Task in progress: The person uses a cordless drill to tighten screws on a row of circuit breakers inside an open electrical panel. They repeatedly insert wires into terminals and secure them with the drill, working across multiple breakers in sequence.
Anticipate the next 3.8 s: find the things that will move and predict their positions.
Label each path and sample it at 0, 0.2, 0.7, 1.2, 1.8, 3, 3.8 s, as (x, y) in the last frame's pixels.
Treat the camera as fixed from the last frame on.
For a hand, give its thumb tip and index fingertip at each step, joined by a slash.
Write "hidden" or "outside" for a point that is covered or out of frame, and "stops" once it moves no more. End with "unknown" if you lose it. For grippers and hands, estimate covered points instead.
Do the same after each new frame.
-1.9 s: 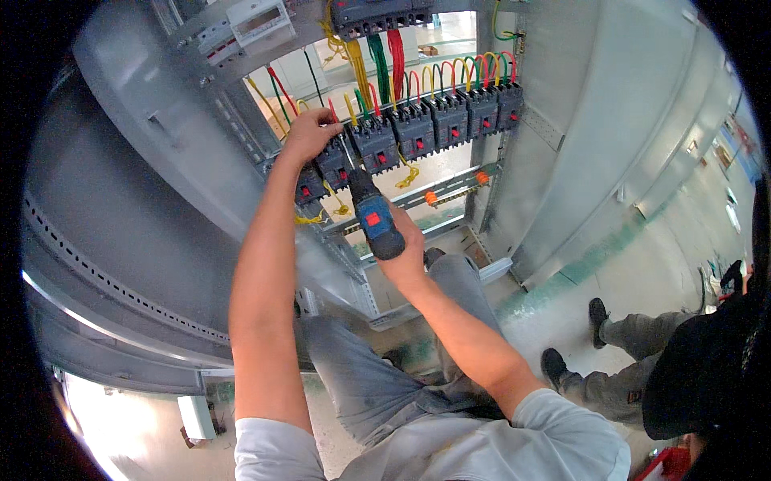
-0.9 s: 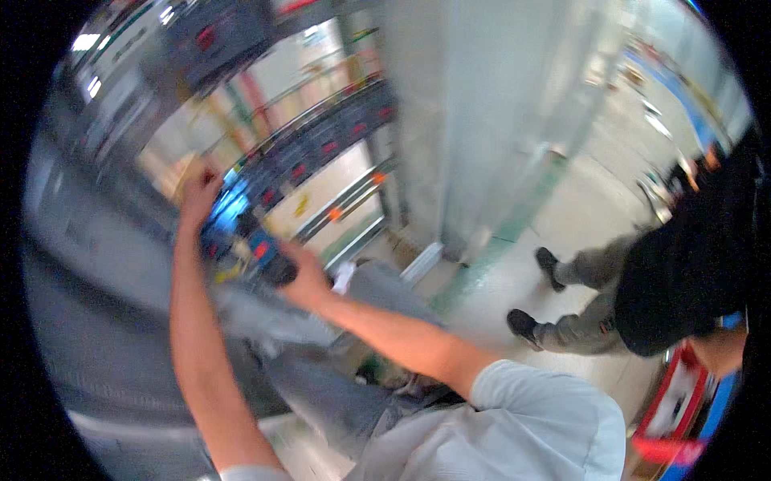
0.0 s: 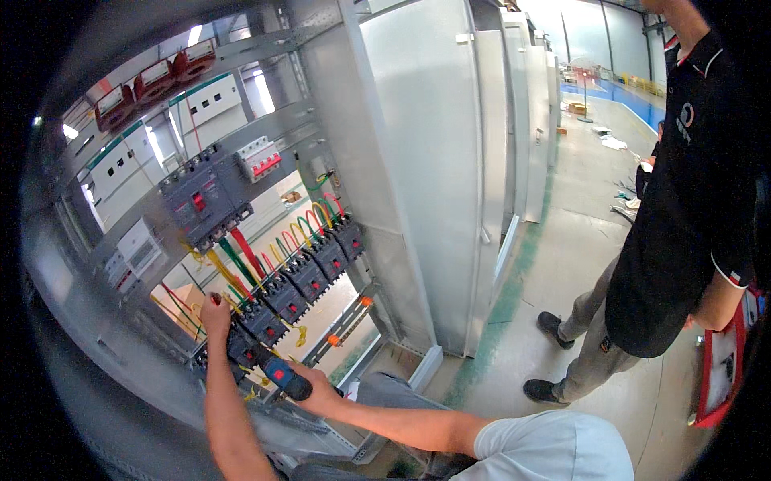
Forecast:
blue and black cordless drill: (283, 375) (292, 372) (291, 371) (288, 376) (285, 373) (318, 357) (384, 346)
left hand: (225, 292)/(218, 299) (237, 289)/(227, 301) (232, 301)/(224, 299) (234, 290)/(224, 298) (222, 291)/(222, 294) (212, 281)/(228, 300) (215, 296)/(216, 306)
right hand: (287, 390)/(285, 359) (293, 389)/(290, 360) (291, 391)/(289, 360) (290, 386)/(287, 365) (290, 389)/(284, 359) (318, 377)/(318, 357) (370, 362)/(369, 356)

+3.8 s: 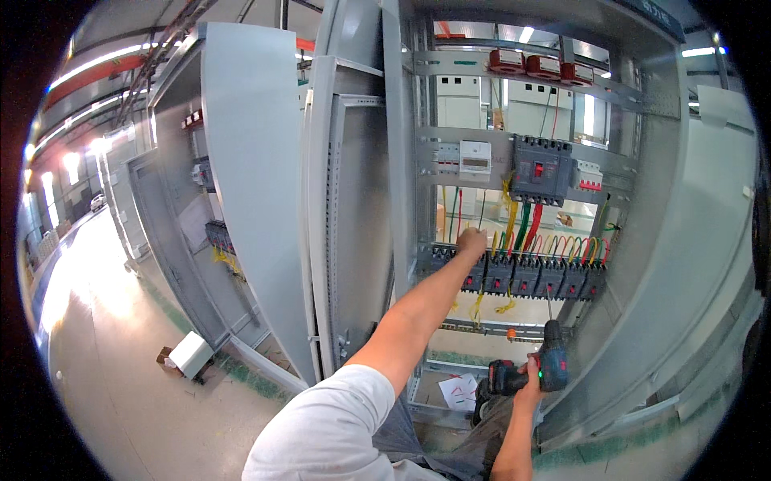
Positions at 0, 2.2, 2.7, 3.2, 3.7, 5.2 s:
blue and black cordless drill: (549, 362) (527, 362) (535, 368) (544, 369) (545, 371) (537, 367)
right hand: (532, 361)/(536, 358) (510, 362)/(510, 361) (519, 369)/(517, 367) (528, 372)/(527, 365) (526, 373)/(531, 361) (518, 371)/(521, 366)

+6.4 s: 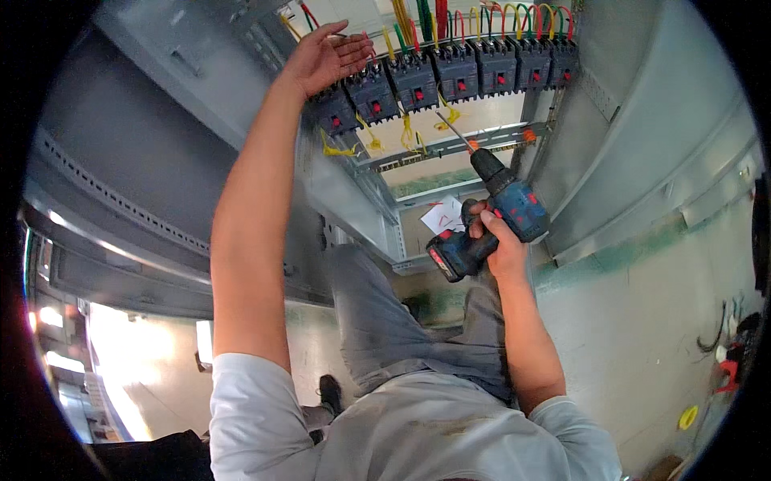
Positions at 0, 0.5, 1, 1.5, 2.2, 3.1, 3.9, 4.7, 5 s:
blue and black cordless drill: (514, 204) (517, 206) (522, 205) (522, 207) (515, 203) (409, 162) (391, 150) (393, 157) (387, 165)
green wire: (343, 36) (361, 37) (357, 32) (358, 41) stops
left hand: (344, 24)/(367, 38) (347, 39)/(360, 37) (341, 29)/(360, 32) (357, 48)/(360, 41) (366, 57)/(360, 52) (372, 66)/(369, 52) (356, 72)/(363, 56) (354, 91)/(359, 65) (346, 87)/(350, 62)
right hand: (488, 214)/(485, 206) (490, 215)/(487, 207) (495, 212)/(488, 205) (496, 215)/(492, 206) (485, 212)/(485, 203) (387, 179)/(406, 149) (381, 170)/(401, 128) (384, 175)/(406, 131) (386, 178)/(406, 134)

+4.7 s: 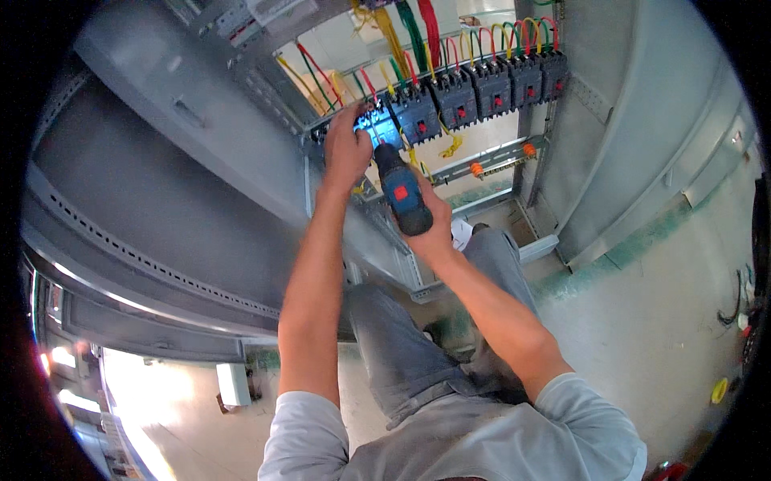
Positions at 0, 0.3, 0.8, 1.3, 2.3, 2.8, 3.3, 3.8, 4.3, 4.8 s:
blue and black cordless drill: (404, 192) (399, 201) (424, 197) (414, 203) (409, 191) (402, 188) (395, 200) (393, 194) (386, 191) (404, 198)
left hand: (356, 130)/(357, 103) (348, 127)/(347, 101) (361, 91)/(354, 97) (367, 100)/(363, 103) (369, 98)/(361, 101) (370, 101)/(362, 100) (369, 105)/(359, 105) (366, 101)/(359, 103) (364, 100)/(356, 108) (342, 96)/(338, 99)
right hand: (396, 211)/(413, 165) (399, 214)/(414, 169) (412, 214)/(428, 168) (407, 218)/(422, 172) (403, 210)/(416, 163) (400, 210)/(415, 159) (393, 213)/(404, 177) (389, 208)/(399, 173) (387, 208)/(397, 175) (402, 216)/(411, 177)

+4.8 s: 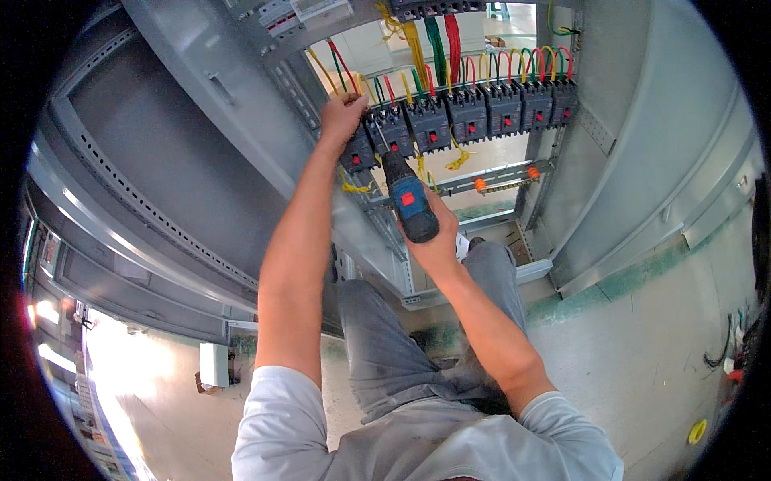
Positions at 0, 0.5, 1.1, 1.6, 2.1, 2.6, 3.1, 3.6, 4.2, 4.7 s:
blue and black cordless drill: (410, 198) (393, 188) (394, 192) (392, 201) (397, 200) (393, 200) (386, 201) (385, 202) (388, 198) (368, 213)
left hand: (365, 96)/(361, 100) (369, 97)/(366, 100) (372, 100)/(369, 103) (369, 97)/(368, 109) (367, 99)/(365, 95) (371, 106)/(368, 101) (373, 111)/(369, 105) (375, 109)/(370, 105) (370, 110)/(368, 104) (339, 92)/(339, 89)
right hand: (405, 215)/(418, 179) (387, 206)/(407, 164) (386, 209)/(407, 163) (390, 216)/(410, 172) (390, 215)/(413, 169) (389, 216)/(412, 169) (386, 217)/(412, 168) (386, 217)/(409, 173) (387, 211)/(398, 181) (359, 231)/(376, 203)

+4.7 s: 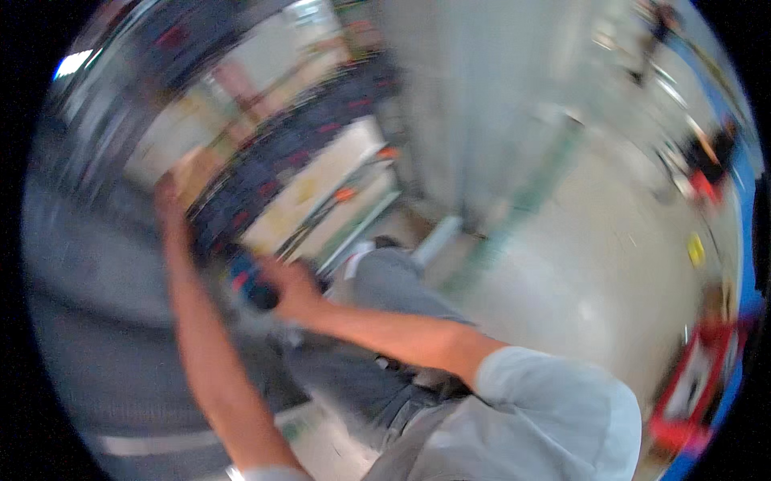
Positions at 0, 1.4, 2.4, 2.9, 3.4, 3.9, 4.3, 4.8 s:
blue and black cordless drill: (253, 281) (254, 269) (254, 275) (256, 273) (255, 271) (255, 266) (271, 267) (251, 274)
red wire: (152, 154) (152, 154) (152, 154) (152, 154) (152, 154) (152, 154) (150, 144) (160, 186)
left hand: (173, 179)/(174, 174) (188, 137)/(206, 159) (217, 143)/(217, 155) (217, 152)/(214, 165) (206, 129)/(214, 152) (186, 128)/(199, 146) (142, 151)/(158, 144) (161, 169)/(168, 165)
right hand: (256, 304)/(254, 267) (262, 281)/(254, 243) (262, 286)/(256, 241) (260, 288)/(254, 241) (263, 283)/(255, 241) (265, 279)/(254, 240) (278, 287)/(265, 241) (259, 293)/(250, 244)

